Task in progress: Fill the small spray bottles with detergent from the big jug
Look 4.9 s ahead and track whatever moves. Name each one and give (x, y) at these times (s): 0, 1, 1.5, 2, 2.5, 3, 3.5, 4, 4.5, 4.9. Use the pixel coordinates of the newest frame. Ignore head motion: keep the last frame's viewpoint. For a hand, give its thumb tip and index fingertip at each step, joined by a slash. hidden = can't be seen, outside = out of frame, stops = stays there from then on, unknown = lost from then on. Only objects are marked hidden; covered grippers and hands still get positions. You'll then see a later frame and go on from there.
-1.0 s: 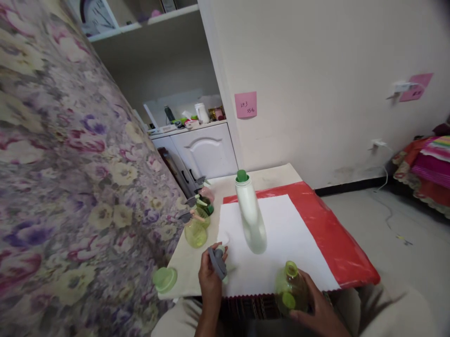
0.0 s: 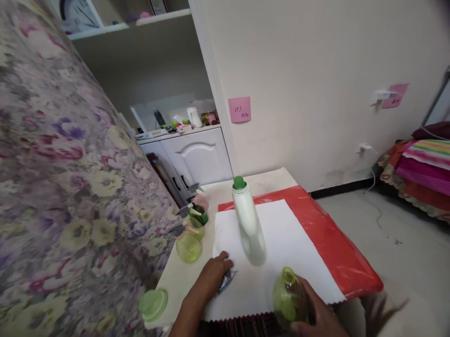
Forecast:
pale green detergent jug: (249, 226) (249, 226) (247, 222) (255, 214) (285, 216) (278, 228) (277, 227) stops
yellow-green spray bottle body: (290, 300) (275, 276) (269, 278) (258, 275) (248, 273) (247, 273) (246, 273) (247, 270) stops
grey and green trigger spray head: (226, 271) (220, 280) stops
right hand: (294, 325)/(288, 277) (292, 273)/(285, 255) (241, 241)/(243, 238) (251, 217)/(259, 220) (283, 222)/(293, 233) (274, 234)/(283, 241) (275, 234)/(284, 241) (300, 258)/(298, 242) (327, 280)/(323, 261) (282, 250)/(287, 239)

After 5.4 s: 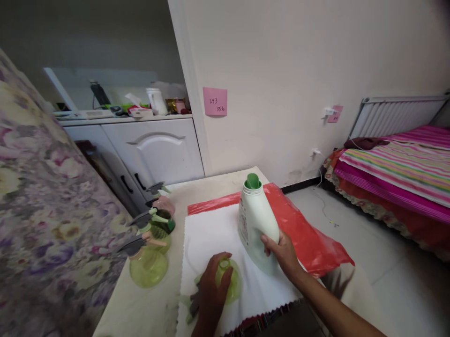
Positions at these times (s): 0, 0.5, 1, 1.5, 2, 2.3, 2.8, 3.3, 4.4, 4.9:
pale green detergent jug: (258, 226) (260, 224) (265, 216) (268, 225) (268, 227) (268, 227) (267, 228) (269, 226) (270, 227) (267, 224)
left hand: (229, 267)/(229, 257) (229, 270)/(230, 259) (228, 271)/(228, 260) (229, 265)/(229, 254) (220, 269)/(219, 252) (206, 251)/(206, 240) (219, 257)/(217, 238) (208, 280)/(212, 260) outside/(233, 310) (244, 336)/(261, 305)
right hand: (261, 235)/(266, 240) (267, 235)/(271, 241) (272, 227)/(278, 237) (275, 235)/(279, 242) (276, 243)/(278, 240) (277, 249)/(278, 243) (275, 245)/(275, 243) (276, 240)/(277, 242) (275, 240)/(282, 248) (287, 247)/(285, 237)

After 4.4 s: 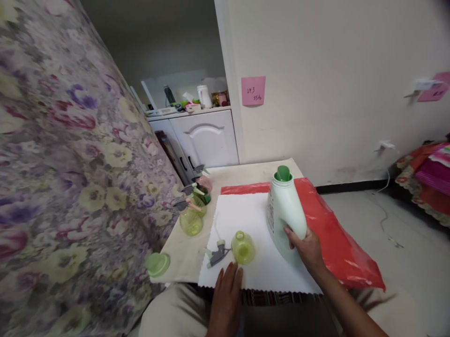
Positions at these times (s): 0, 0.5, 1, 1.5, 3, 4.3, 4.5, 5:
pale green detergent jug: (286, 216) (284, 213) (285, 215) (285, 215) (291, 206) (311, 248) (308, 246) (310, 242)
yellow-green spray bottle body: (243, 248) (243, 248) (243, 248) (243, 248) (249, 232) (247, 235) stops
left hand: (232, 287)/(242, 269) (249, 290)/(265, 275) (255, 286)/(275, 276) (239, 271)/(236, 256) (249, 226)/(249, 221) stops
right hand: (285, 228)/(293, 237) (298, 238)/(299, 229) (338, 261)/(345, 247) (321, 243)/(322, 230) (304, 205)/(304, 223) (294, 238)/(310, 244) (290, 236)/(307, 242) (288, 231)/(304, 236)

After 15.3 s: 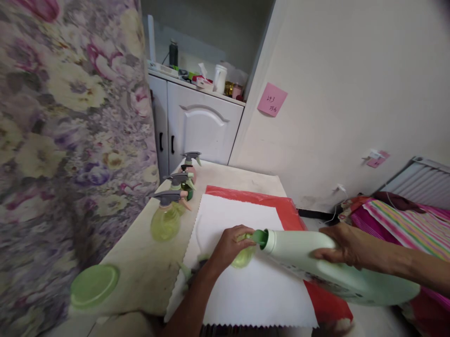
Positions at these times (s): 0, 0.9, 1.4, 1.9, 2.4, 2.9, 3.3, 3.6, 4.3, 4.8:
pale green detergent jug: (328, 267) (327, 266) (328, 266) (328, 266) (328, 267) (328, 267) (325, 271) (322, 273) (307, 228) (267, 206)
right hand: (315, 254)/(325, 256) (315, 253)/(329, 255) (315, 253)/(330, 256) (316, 254)/(330, 256) (316, 253)/(331, 256) (316, 253)/(331, 256) (315, 259)/(322, 261) (314, 261)/(318, 263) (328, 213)/(334, 233) (292, 208)/(284, 223)

